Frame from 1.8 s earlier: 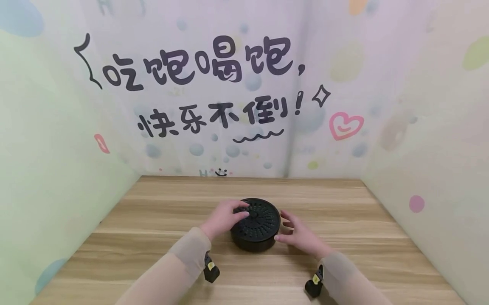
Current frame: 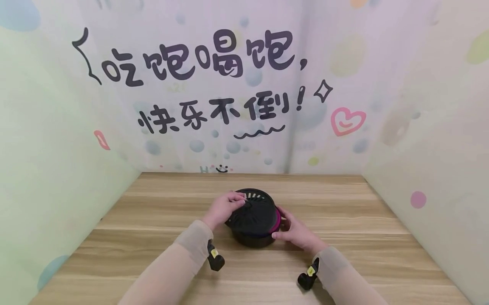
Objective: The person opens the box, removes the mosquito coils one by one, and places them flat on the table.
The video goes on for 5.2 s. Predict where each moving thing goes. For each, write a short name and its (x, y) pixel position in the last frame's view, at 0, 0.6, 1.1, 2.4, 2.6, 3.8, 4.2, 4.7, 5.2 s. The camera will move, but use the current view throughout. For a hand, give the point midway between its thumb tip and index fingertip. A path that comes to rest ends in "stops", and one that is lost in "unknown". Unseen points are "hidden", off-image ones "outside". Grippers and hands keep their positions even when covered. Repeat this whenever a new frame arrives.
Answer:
black slotted round lid: (250, 210) (218, 196) (197, 203) (193, 210) stops
left hand: (245, 201) (213, 189) (192, 197) (187, 203) (186, 198) (237, 218) (236, 219) (233, 220) (232, 219)

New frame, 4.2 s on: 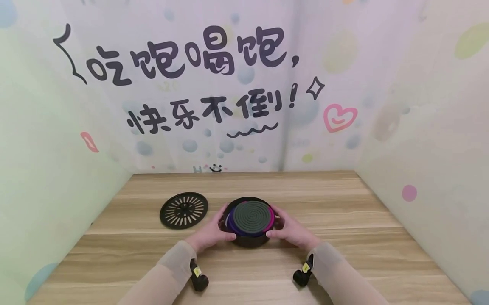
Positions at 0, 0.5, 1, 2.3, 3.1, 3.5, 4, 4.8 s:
right hand: (266, 218) (262, 219) (262, 219) (250, 210) (252, 202) (253, 201) (254, 200) (252, 205)

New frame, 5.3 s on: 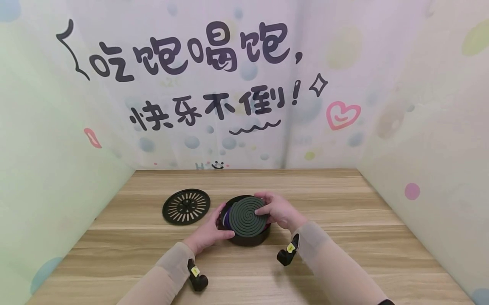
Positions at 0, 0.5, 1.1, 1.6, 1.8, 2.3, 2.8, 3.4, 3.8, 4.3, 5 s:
dark green mosquito coil: (248, 216) (248, 216) (255, 206) (268, 194) (272, 191) (278, 188) (280, 195) stops
right hand: (253, 204) (254, 204) (263, 197) (276, 188) (281, 186) (286, 184) (290, 192) (290, 193) (286, 192) (290, 194) (292, 195)

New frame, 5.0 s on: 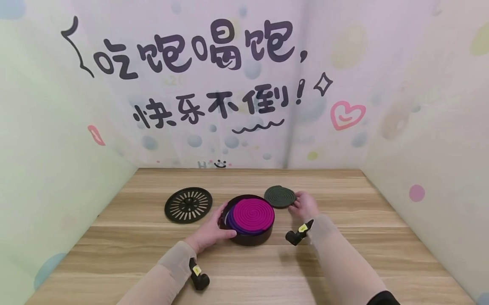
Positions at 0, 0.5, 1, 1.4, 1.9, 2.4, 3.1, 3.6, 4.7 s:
right hand: (295, 195) (297, 195) (278, 192) (263, 196) (257, 198) stops

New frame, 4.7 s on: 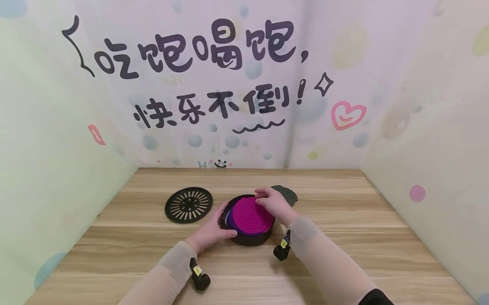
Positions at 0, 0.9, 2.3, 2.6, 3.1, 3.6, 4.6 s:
magenta mosquito coil: (253, 215) (253, 213) (252, 214) (253, 213) (266, 200) (295, 190) (317, 198)
right hand: (255, 196) (255, 193) (254, 200) (256, 199) (272, 190) (304, 184) (328, 198)

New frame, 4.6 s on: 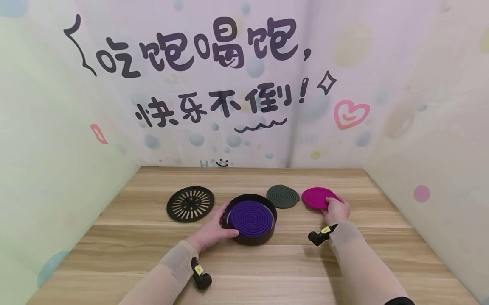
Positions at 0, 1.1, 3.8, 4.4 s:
right hand: (331, 198) (330, 196) (324, 189) (271, 191)

